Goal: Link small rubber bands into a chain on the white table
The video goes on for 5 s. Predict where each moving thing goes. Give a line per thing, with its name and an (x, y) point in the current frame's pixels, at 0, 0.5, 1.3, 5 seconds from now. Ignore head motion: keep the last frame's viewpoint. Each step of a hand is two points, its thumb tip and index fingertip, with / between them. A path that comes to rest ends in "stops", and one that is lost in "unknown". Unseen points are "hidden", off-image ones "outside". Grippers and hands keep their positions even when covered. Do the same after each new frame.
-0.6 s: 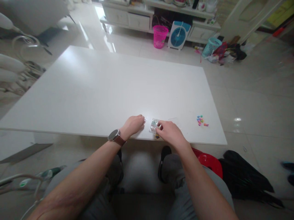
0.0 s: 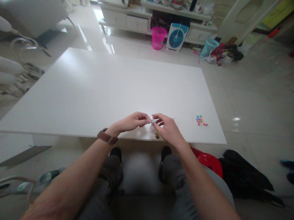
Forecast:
left hand: (152, 122)/(150, 126) (153, 119)/(150, 123) (157, 121)/(157, 123) (154, 124)/(157, 125)
right hand: (154, 123)/(151, 119) (154, 118)/(154, 119) (158, 119)/(158, 120) unknown

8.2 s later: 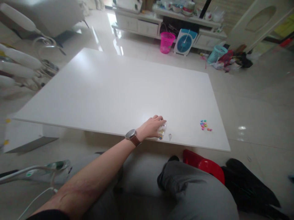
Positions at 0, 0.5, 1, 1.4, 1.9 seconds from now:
left hand: (161, 135)/(167, 124) (159, 134)/(166, 124) (153, 134)/(161, 120) (149, 132)/(157, 119) (149, 133)/(155, 119)

